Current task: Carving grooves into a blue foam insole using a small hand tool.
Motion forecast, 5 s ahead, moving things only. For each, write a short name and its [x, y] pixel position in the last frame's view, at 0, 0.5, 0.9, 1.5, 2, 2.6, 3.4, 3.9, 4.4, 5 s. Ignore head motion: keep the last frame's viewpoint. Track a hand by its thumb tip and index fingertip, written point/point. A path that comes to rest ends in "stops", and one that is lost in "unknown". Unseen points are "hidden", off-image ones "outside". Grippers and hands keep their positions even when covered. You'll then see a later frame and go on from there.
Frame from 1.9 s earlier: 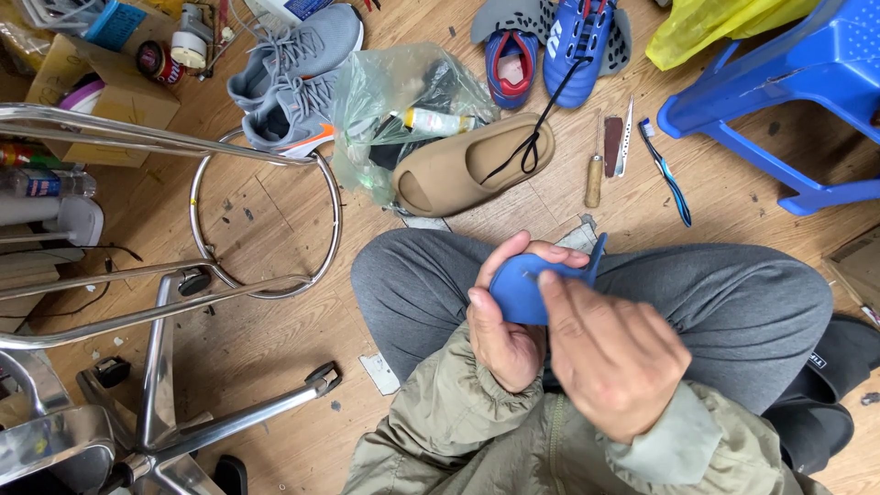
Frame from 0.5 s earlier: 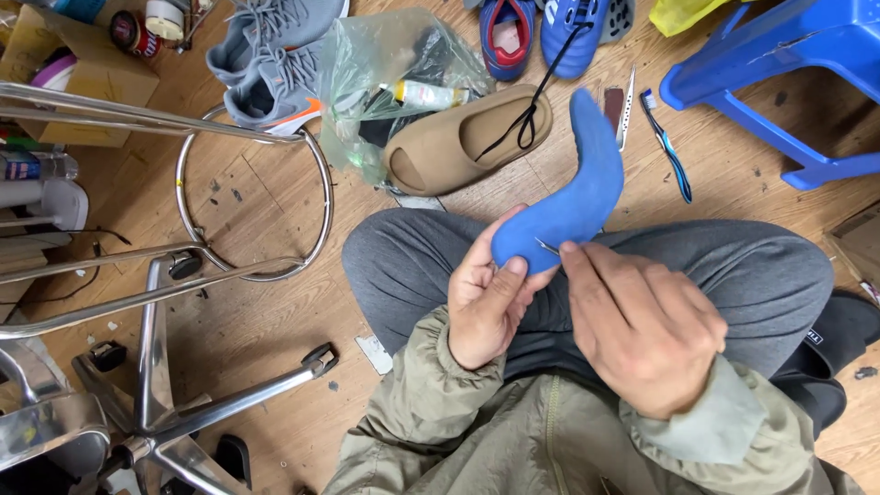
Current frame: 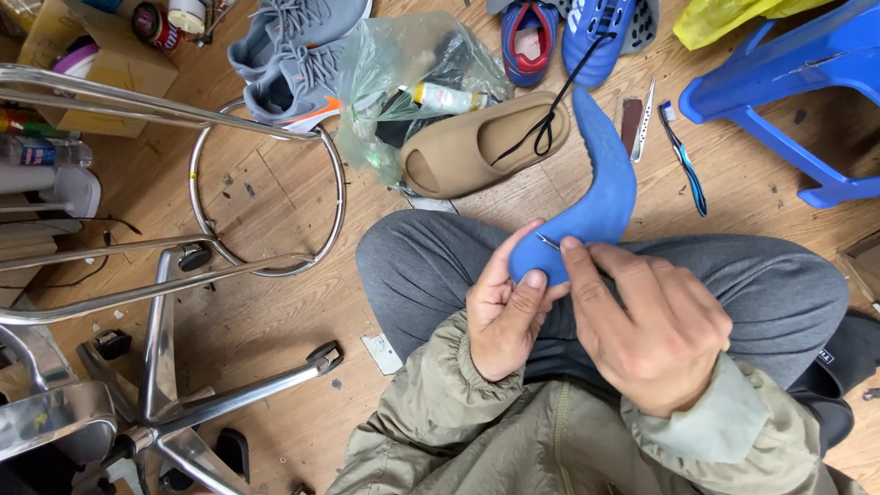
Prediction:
wooden-handled carving tool: [553, 243] [543, 252] [546, 250] [546, 250] [599, 293] [618, 294] [610, 296] [606, 302] [615, 294] [598, 298]
right hand: [589, 269]/[572, 239] [577, 279]/[560, 246] [579, 273]/[563, 247] [579, 271]/[564, 243] [578, 267]/[564, 245] [587, 262]/[581, 245] [583, 263]/[576, 246] [582, 277]/[566, 256] [581, 260]/[574, 243] [578, 280]/[560, 256]

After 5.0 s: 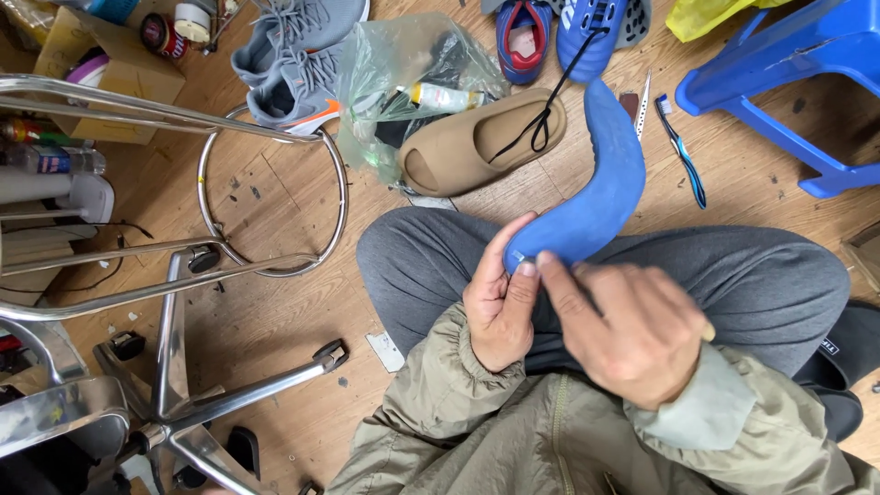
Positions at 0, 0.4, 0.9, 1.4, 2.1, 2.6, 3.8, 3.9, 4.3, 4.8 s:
blue foam insole: [609, 201] [606, 200] [570, 239] [562, 236] [564, 237] [574, 235] [571, 233] [572, 231] [586, 227] [591, 224]
wooden-handled carving tool: [588, 290] [601, 289] [588, 232] [559, 242] [638, 278] [624, 282] [602, 272] stops
left hand: [536, 267]/[528, 219] [536, 266]/[529, 218] [528, 259]/[521, 225] [512, 259]/[522, 222] [510, 261]/[524, 230] stops
right hand: [569, 273]/[550, 250] [574, 264]/[559, 243] [607, 239]/[603, 229] [591, 264]/[570, 240] [582, 261]/[572, 236] [576, 269]/[557, 245] [575, 267]/[554, 244] [577, 264]/[558, 242] stops

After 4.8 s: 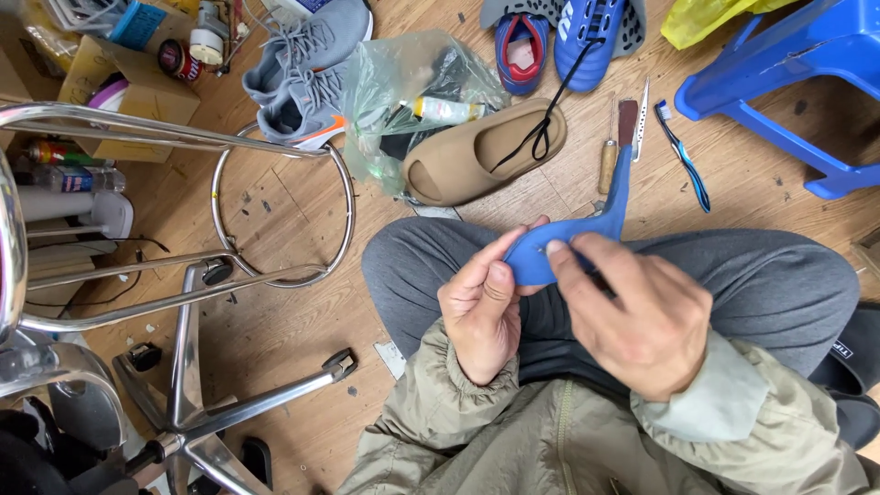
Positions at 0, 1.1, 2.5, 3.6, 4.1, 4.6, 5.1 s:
blue foam insole: [588, 231] [593, 230] [604, 219] [615, 233] [583, 250] [612, 254] [592, 292]
wooden-handled carving tool: [600, 281] [587, 293] [606, 291] [604, 302] [620, 269] [653, 286] [632, 336]
left hand: [502, 266]/[522, 229] [505, 270]/[517, 232] [527, 271]/[530, 235] [533, 270]/[541, 231] [556, 257]/[545, 202] [475, 165]/[514, 202] [558, 302]/[609, 236]
right hand: [572, 267]/[559, 250] [553, 273]/[544, 254] [564, 264]/[563, 246] [566, 271]/[559, 259] [623, 282]/[619, 276] [647, 286]/[644, 294] [622, 328]/[616, 328]

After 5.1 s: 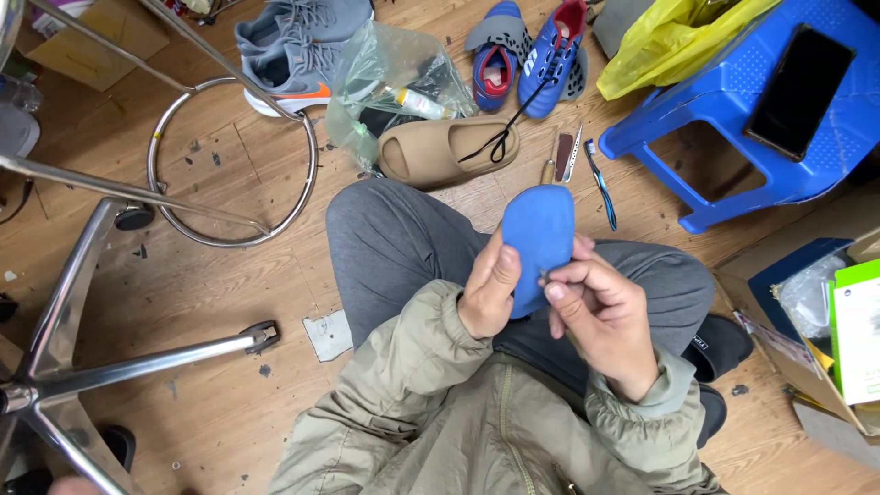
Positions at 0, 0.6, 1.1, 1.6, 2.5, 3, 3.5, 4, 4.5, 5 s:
blue foam insole: [536, 247] [497, 323] [491, 335] [481, 310] [482, 248] stops
wooden-handled carving tool: [561, 292] [650, 264] [645, 260] [631, 239] [638, 172] [633, 182] [632, 185] [644, 174] [648, 167] [638, 172]
left hand: [512, 243]/[554, 200] [444, 285]/[523, 213] [466, 304]/[522, 223] [469, 271]/[522, 204] [475, 193]/[531, 171] [473, 191]/[529, 169] [472, 189]/[529, 172] stops
right hand: [554, 285]/[549, 286] [606, 280]/[581, 270] [574, 275]/[549, 251] [554, 246]/[542, 231] [565, 174]/[558, 168] [560, 177]/[552, 174] [560, 178]/[553, 179] [563, 177]/[558, 174] [567, 174]/[559, 167] [570, 173]/[559, 161]

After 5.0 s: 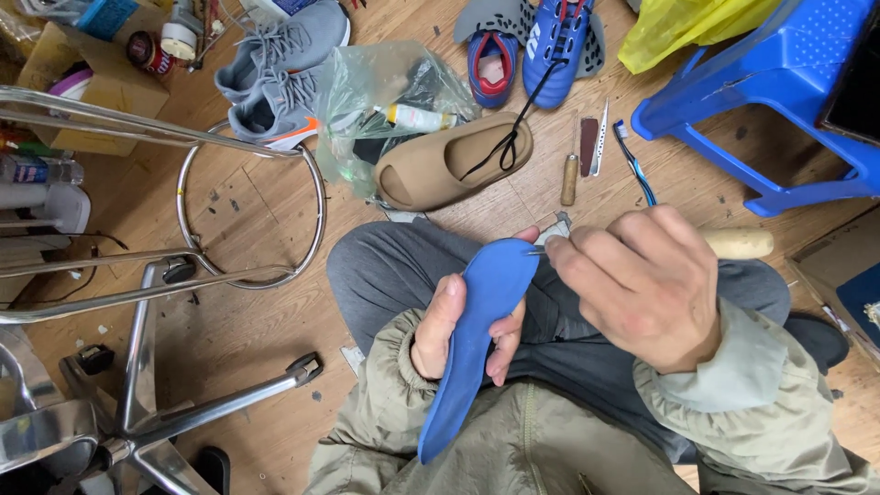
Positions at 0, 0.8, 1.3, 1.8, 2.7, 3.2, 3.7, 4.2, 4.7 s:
blue foam insole: [474, 337] [481, 337] [482, 337] [488, 337] [491, 334] [497, 334] [503, 332] [505, 328] [505, 322]
wooden-handled carving tool: [650, 247] [619, 282] [614, 284] [610, 286] [610, 283] [604, 287] [605, 281] [619, 277] [643, 279]
left hand: [454, 275]/[525, 229] [463, 275]/[528, 222] [463, 274]/[529, 222] [464, 275]/[534, 224] [468, 275]/[534, 226] [472, 274]/[537, 227] [481, 274]/[540, 227] [474, 269]/[546, 224] [464, 267]/[531, 213]
right hand: [565, 247]/[549, 236] [544, 281]/[543, 266] [551, 282]/[542, 265] [559, 273]/[538, 274] [563, 274]/[542, 273] [557, 274]/[536, 275] [558, 265]/[532, 268] [575, 251]/[564, 261] [624, 270]/[634, 267]

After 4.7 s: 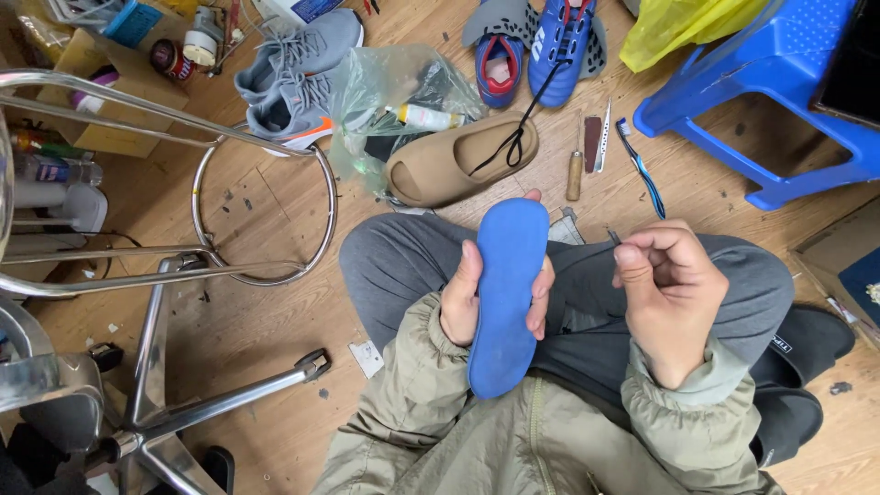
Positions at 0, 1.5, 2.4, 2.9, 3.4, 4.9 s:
blue foam insole: [505, 298] [504, 319] [512, 302] [508, 286] [517, 287] [519, 290]
wooden-handled carving tool: [639, 258] [610, 268] [608, 240] [616, 244] [622, 243] [626, 244]
left hand: [465, 243]/[531, 195] [470, 274]/[532, 220] [488, 255]/[533, 209] [472, 225]/[551, 216] [484, 240]/[539, 191] [482, 253]/[539, 201]
right hand: [621, 250]/[631, 246] [546, 244]/[541, 257] [559, 216]/[550, 232] [577, 221]/[581, 229] [561, 221]/[565, 218] [560, 227]/[561, 221]

